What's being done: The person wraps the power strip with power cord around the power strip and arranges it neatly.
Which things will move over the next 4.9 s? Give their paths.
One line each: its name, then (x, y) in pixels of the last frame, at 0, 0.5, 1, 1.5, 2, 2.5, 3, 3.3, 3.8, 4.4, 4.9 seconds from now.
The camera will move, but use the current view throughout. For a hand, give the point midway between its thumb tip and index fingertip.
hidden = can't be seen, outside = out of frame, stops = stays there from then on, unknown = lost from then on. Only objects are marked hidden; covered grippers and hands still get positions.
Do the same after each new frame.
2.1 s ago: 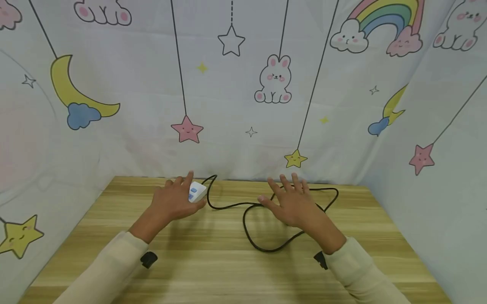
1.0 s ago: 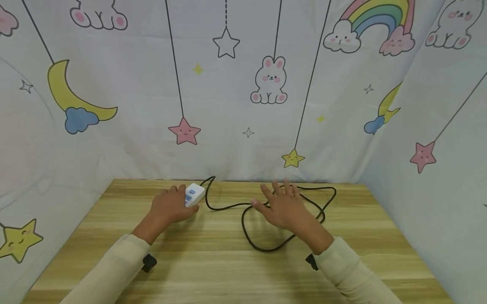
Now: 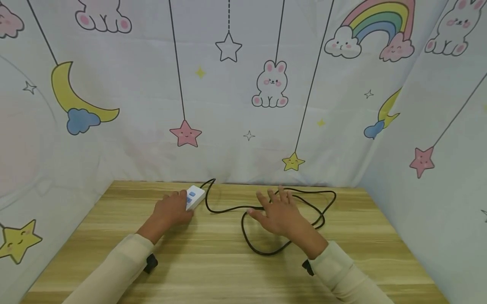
white power strip with black cord: (191, 198) (190, 198) (191, 197) (197, 187) (210, 186) (222, 184) (227, 183) (228, 185) (234, 187) (230, 186) (229, 188)
left hand: (184, 203) (184, 201) (184, 202) (191, 190) (206, 188) (217, 187) (223, 186) (224, 188) (228, 189) (224, 187) (223, 188)

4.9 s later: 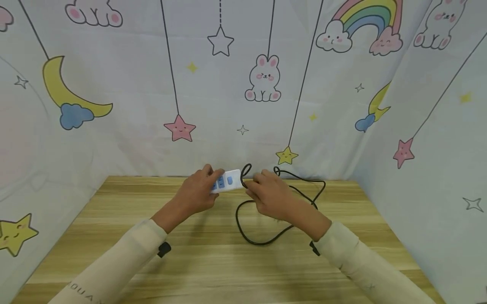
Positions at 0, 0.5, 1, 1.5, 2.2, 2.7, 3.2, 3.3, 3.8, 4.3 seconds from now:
white power strip with black cord: (223, 182) (224, 188) (230, 191) (230, 184) (220, 168) (217, 168) (219, 175) (218, 177) (224, 187) (226, 187)
left hand: (217, 182) (220, 188) (226, 191) (226, 184) (216, 170) (210, 169) (211, 174) (211, 176) (217, 185) (221, 187)
right hand: (243, 190) (240, 171) (242, 157) (242, 160) (235, 184) (235, 191) (234, 189) (234, 189) (237, 173) (233, 171)

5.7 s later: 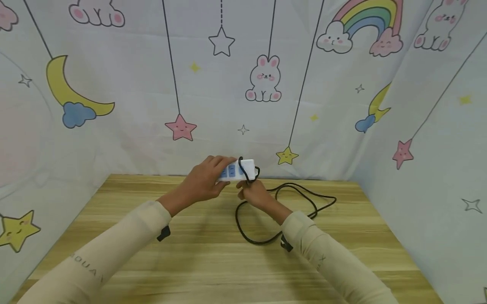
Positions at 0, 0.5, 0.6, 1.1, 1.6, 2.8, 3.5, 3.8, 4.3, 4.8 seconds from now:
white power strip with black cord: (234, 171) (232, 160) (234, 161) (225, 157) (228, 167) (236, 173) (238, 168) (241, 165) (237, 156) (236, 150)
left hand: (229, 170) (227, 161) (227, 161) (218, 157) (219, 166) (227, 172) (230, 165) (232, 164) (229, 155) (227, 151)
right hand: (235, 177) (233, 183) (231, 185) (229, 192) (232, 183) (237, 157) (240, 154) (241, 167) (235, 171) (234, 178)

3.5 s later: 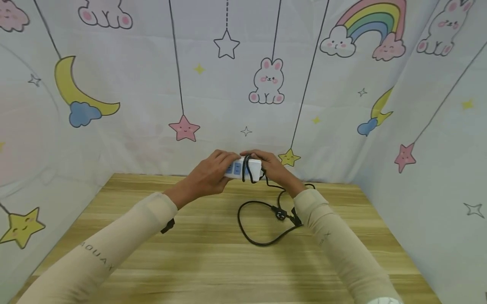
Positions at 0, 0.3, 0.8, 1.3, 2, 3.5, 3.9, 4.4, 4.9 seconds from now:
white power strip with black cord: (241, 169) (243, 166) (240, 157) (239, 151) (231, 149) (230, 171) (233, 175) (236, 179) (235, 181)
left hand: (233, 165) (235, 165) (232, 156) (230, 152) (222, 150) (221, 169) (224, 174) (227, 176) (227, 178)
right hand: (243, 155) (244, 168) (237, 172) (237, 179) (233, 193) (240, 185) (243, 176) (242, 169) (243, 166)

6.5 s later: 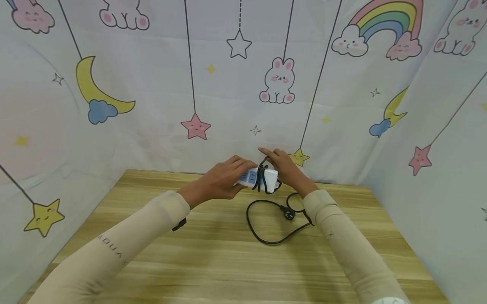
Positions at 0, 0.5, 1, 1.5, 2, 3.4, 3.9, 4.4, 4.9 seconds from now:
white power strip with black cord: (256, 178) (255, 173) (252, 164) (249, 162) (244, 160) (242, 162) (240, 158) (238, 156) (237, 155)
left hand: (248, 176) (248, 171) (244, 163) (241, 162) (236, 160) (233, 161) (230, 159) (228, 157) (227, 155)

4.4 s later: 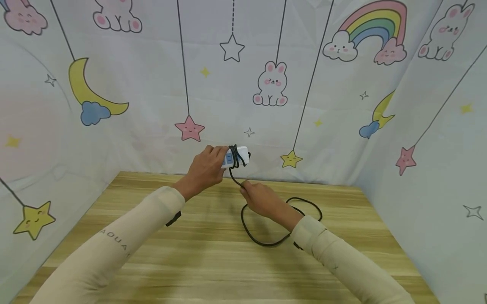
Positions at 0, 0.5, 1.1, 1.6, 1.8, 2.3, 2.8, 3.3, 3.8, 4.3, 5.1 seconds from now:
white power strip with black cord: (232, 157) (231, 156) (228, 157) (230, 162) (232, 165) (236, 171) (239, 177) stops
left hand: (222, 158) (221, 156) (218, 157) (220, 162) (221, 163) (226, 170) (230, 175) stops
right hand: (238, 190) (245, 195) (246, 196) (243, 191) (243, 187) (243, 175) (244, 168) (244, 166) (241, 165) (241, 165) (248, 159)

